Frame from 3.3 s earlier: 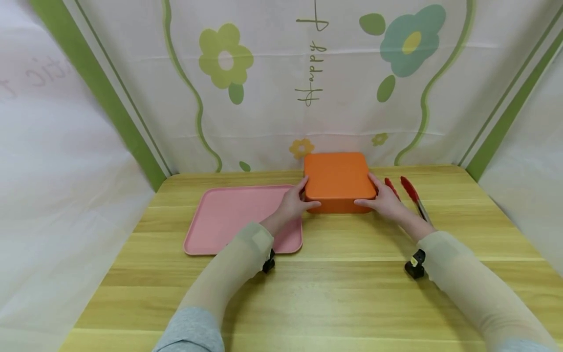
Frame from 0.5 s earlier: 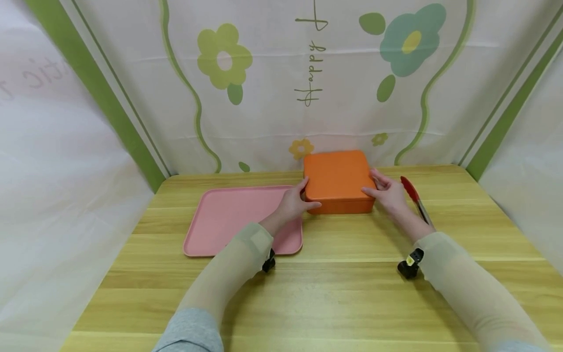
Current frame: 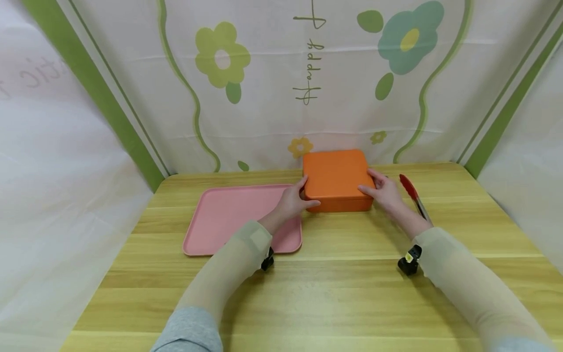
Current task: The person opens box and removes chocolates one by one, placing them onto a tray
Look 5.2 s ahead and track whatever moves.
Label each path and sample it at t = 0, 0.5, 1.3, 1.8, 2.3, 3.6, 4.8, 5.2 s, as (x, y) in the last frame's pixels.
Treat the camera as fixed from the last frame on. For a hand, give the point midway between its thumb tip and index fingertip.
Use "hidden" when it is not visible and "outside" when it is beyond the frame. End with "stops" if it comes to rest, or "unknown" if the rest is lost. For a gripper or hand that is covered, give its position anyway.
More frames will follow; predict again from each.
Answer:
orange box lid: (337, 174) (337, 173) (337, 172) (339, 169) (344, 181) (353, 221) (353, 250) (353, 251)
left hand: (314, 188) (314, 188) (310, 182) (307, 182) (308, 190) (311, 225) (315, 251) (315, 252)
right hand: (366, 176) (366, 175) (367, 170) (372, 170) (379, 180) (388, 215) (384, 240) (383, 241)

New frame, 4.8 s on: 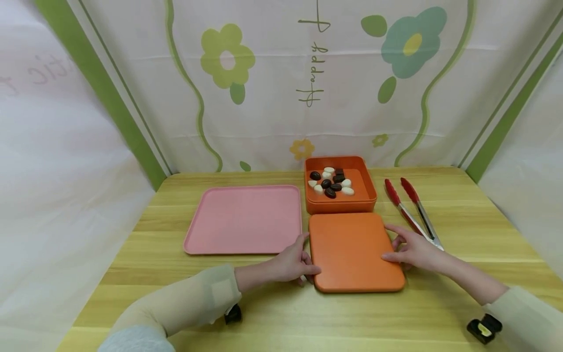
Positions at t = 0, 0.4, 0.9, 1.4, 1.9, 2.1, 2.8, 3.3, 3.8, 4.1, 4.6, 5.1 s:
left hand: (316, 251) (316, 253) (316, 254) (316, 253) (315, 253) (312, 248) (312, 205) (311, 186) (310, 184) (311, 189) stops
right hand: (385, 242) (384, 243) (384, 243) (384, 243) (384, 243) (384, 241) (397, 216) (406, 201) (417, 197) (417, 202) (420, 213) (418, 213)

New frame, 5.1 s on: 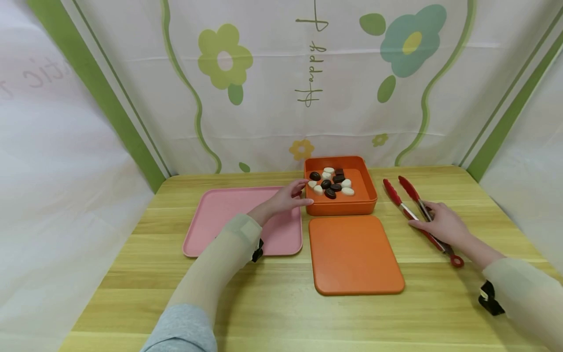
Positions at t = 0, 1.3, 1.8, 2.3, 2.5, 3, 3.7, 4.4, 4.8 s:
red-tipped metal tongs: (418, 214) (401, 184) (386, 180) (370, 180) (366, 183) (370, 186) (370, 188) (376, 177) (374, 175)
dark oval chocolate: (330, 194) (330, 194) (330, 194) (330, 194) (330, 194) (330, 194) (329, 192) (331, 180) (326, 176)
right hand: (419, 213) (409, 189) (389, 183) (372, 183) (370, 187) (373, 190) (372, 191) (378, 180) (377, 178)

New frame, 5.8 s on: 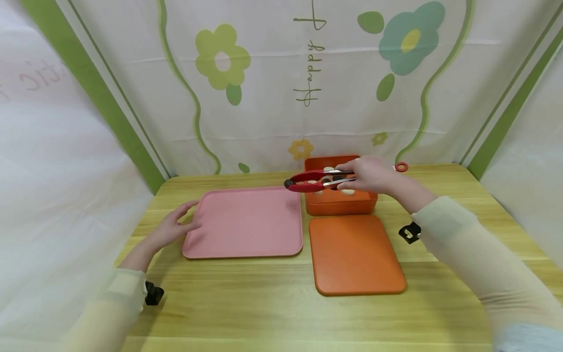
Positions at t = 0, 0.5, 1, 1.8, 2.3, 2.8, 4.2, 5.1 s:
red-tipped metal tongs: (334, 177) (307, 184) (279, 190) (256, 196) (256, 194) (267, 191) (358, 167) (355, 184)
dark oval chocolate: (289, 183) (263, 188) (238, 197) (220, 203) stops
left hand: (197, 213) (192, 228) stops
right hand: (339, 183) (309, 188) (279, 194) (256, 200) (255, 198) (267, 192) (361, 171) (358, 187)

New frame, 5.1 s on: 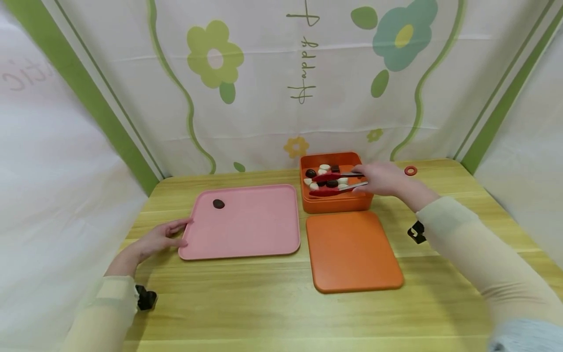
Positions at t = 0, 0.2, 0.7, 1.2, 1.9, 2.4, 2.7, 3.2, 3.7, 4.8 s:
red-tipped metal tongs: (351, 181) (350, 182) (351, 185) (351, 185) (360, 175) (343, 175) (328, 177) (305, 180) (285, 186) (273, 192)
white oval chocolate: (314, 186) (314, 186) (314, 186) (313, 188) (315, 175) (297, 176) (283, 179) (262, 185) (246, 193) (239, 200)
right hand: (354, 184) (353, 186) (354, 187) (354, 188) (363, 177) (348, 178) (331, 180) (307, 185) (287, 192) (274, 197)

